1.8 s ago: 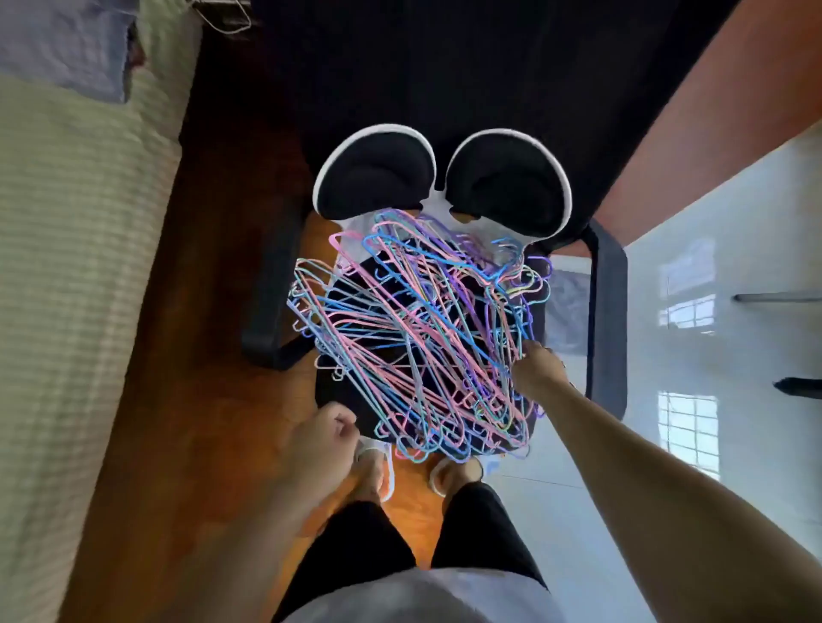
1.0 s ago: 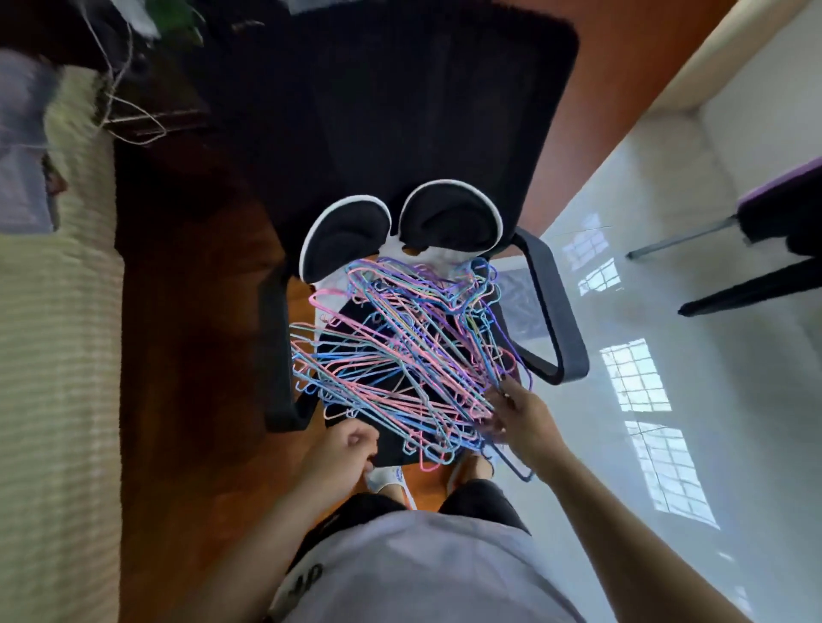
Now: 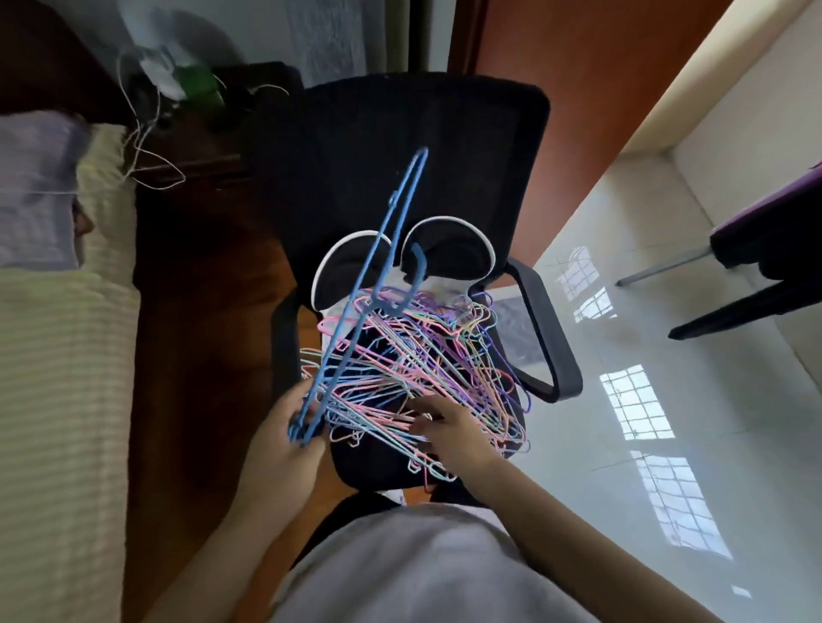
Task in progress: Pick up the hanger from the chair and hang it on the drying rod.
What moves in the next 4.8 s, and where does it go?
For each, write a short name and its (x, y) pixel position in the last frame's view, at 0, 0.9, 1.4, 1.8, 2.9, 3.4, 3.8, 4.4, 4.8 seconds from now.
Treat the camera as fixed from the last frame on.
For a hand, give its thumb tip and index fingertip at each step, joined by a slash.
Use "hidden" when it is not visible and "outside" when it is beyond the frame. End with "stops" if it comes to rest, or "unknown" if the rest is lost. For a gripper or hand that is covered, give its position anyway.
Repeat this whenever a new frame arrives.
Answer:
blue wire hanger: (366, 295) (297, 311) (300, 247) (424, 224) hidden hidden hidden hidden hidden
pink wire hanger: hidden (460, 370) (444, 375) (615, 389) hidden hidden hidden hidden hidden
left hand: (315, 443)/(325, 381) (293, 460)/(285, 412) (311, 386)/(297, 348) (392, 368)/(407, 328) outside outside unknown
right hand: (422, 423)/(409, 412) (496, 419)/(498, 421) (466, 444)/(474, 421) (641, 454)/(625, 441) unknown

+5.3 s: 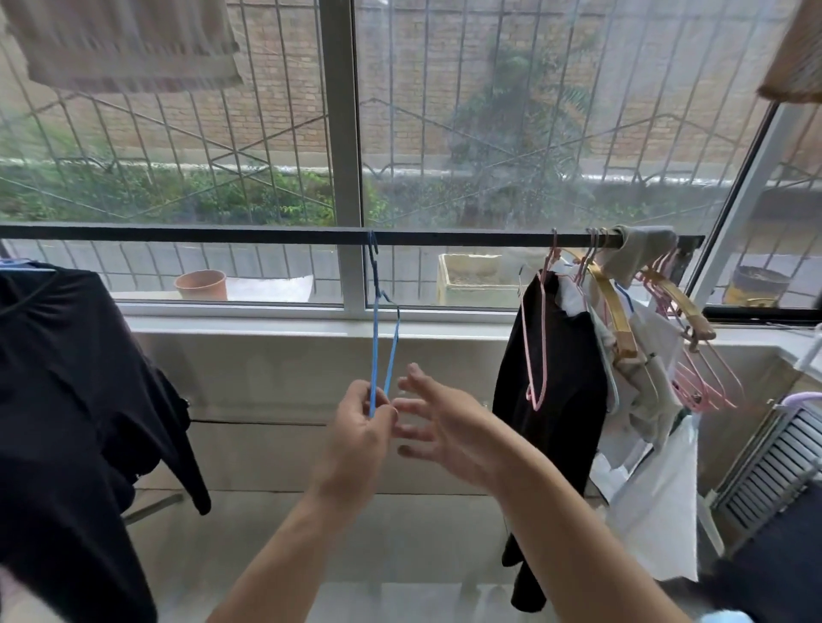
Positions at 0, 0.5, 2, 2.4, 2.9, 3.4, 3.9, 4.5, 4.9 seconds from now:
blue wire hanger: (383, 344) (484, 318) (559, 342) stops
left hand: (393, 406)/(392, 407) (365, 407)/(375, 401) outside unknown
right hand: (401, 374)/(387, 389) (505, 373)/(484, 350) (276, 487)/(271, 475) unknown

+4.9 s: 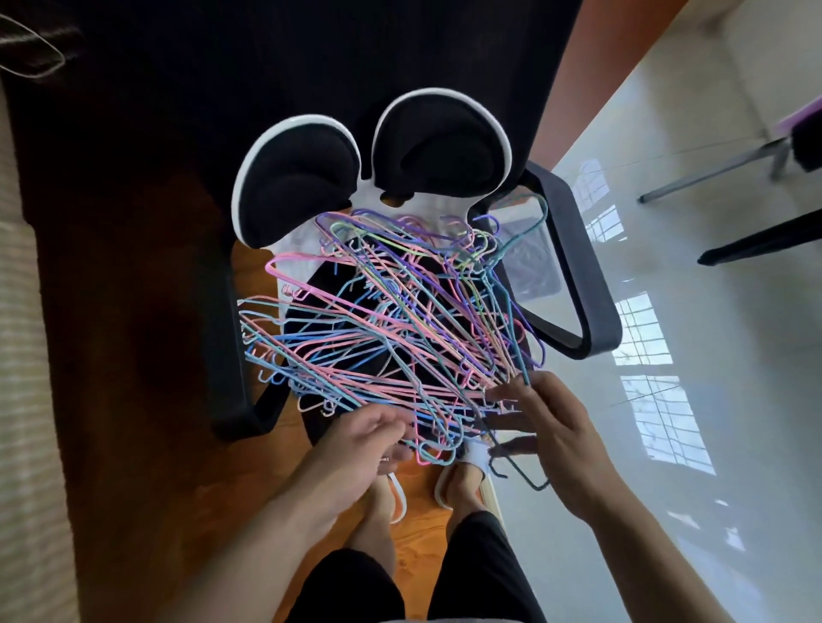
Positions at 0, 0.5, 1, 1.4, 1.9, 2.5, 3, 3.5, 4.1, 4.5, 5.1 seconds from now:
turquoise wire hanger: (473, 344) (355, 340) (314, 352) (295, 342) (468, 318) hidden hidden hidden hidden hidden hidden
purple wire hanger: hidden (459, 292) (441, 291) (456, 305) (799, 475) hidden hidden hidden hidden hidden hidden
left hand: (397, 418)/(414, 414) (370, 410)/(368, 382) (327, 431)/(326, 399) (302, 456)/(305, 405) (464, 478)/(552, 448) unknown
right hand: (520, 383)/(503, 391) (443, 401)/(430, 393) (496, 363)/(500, 363) (500, 360)/(495, 365) outside unknown

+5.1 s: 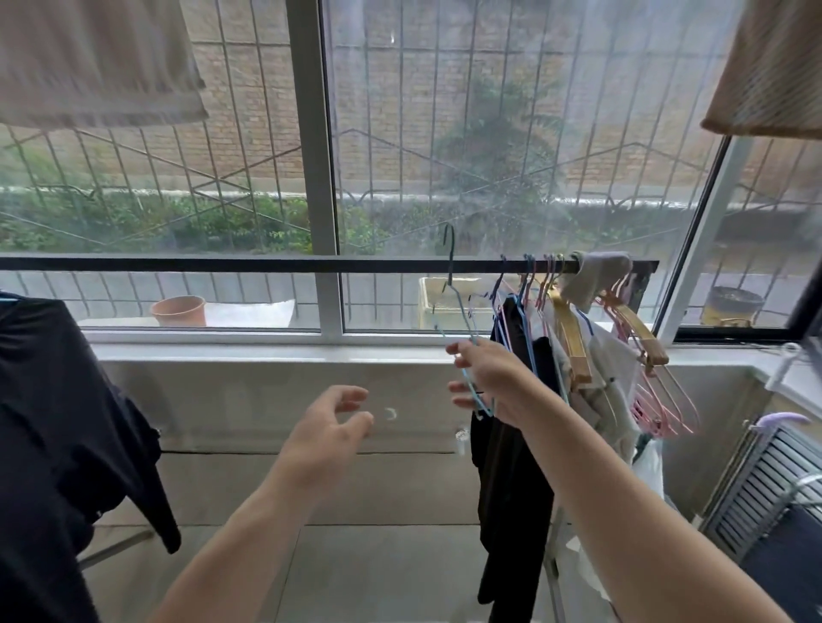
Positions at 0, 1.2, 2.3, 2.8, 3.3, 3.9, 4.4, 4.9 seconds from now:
turquoise wire hanger: (461, 337) (491, 362) stops
left hand: (374, 415)/(372, 396) (370, 400)/(378, 385) outside unknown
right hand: (459, 346)/(445, 355) (518, 293)/(525, 296) outside unknown

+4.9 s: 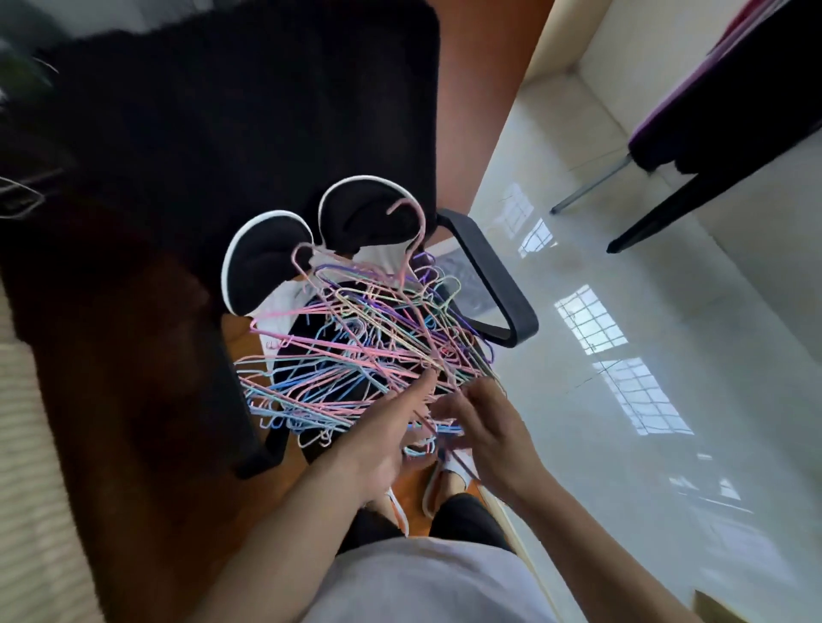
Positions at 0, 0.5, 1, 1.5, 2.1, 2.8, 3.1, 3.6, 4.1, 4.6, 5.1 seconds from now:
pink wire hanger: (392, 334) (326, 370) (324, 363) (293, 357) (281, 329) outside outside outside hidden hidden hidden
pale green wire hanger: (417, 328) (417, 328) (417, 328) (437, 323) (438, 371) outside outside outside hidden hidden hidden
left hand: (438, 370)/(444, 396) (343, 469)/(337, 433) (327, 480)/(322, 431) (307, 474)/(302, 440) (275, 458)/(280, 421) outside outside outside unknown
right hand: (455, 391)/(450, 406) (422, 412)/(410, 423) (516, 391)/(517, 384) (488, 378)/(484, 381) (471, 457)/(477, 434) outside outside outside unknown

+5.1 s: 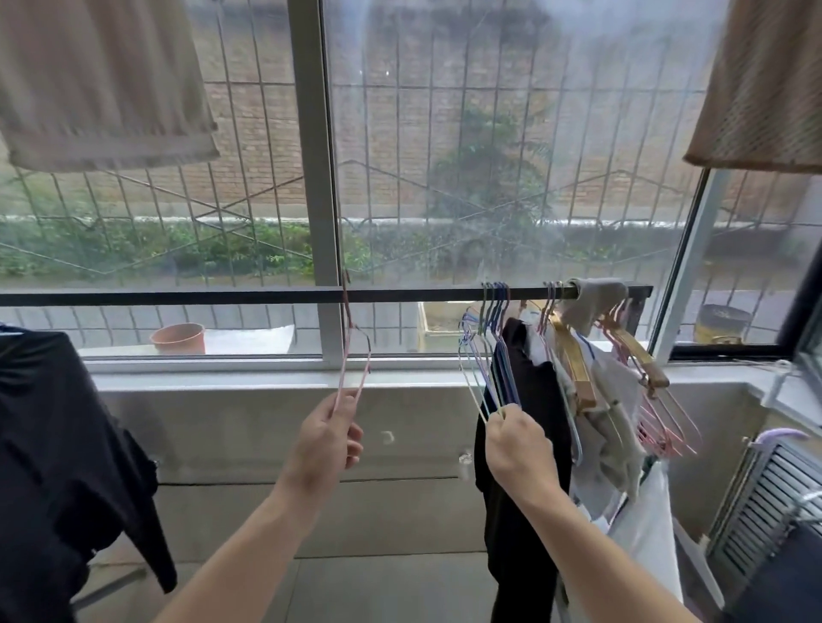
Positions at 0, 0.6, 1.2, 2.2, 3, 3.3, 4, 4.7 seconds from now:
pink wire hanger: (353, 370) (457, 368) (472, 376) hidden hidden hidden hidden hidden
pale green wire hanger: (477, 366) (489, 386) (489, 386) hidden hidden hidden hidden hidden
left hand: (349, 394)/(367, 393) (467, 389)/(472, 406) (496, 402)/(465, 396) unknown
right hand: (503, 416)/(500, 430) (542, 394)/(537, 387) (548, 405)/(540, 400) unknown

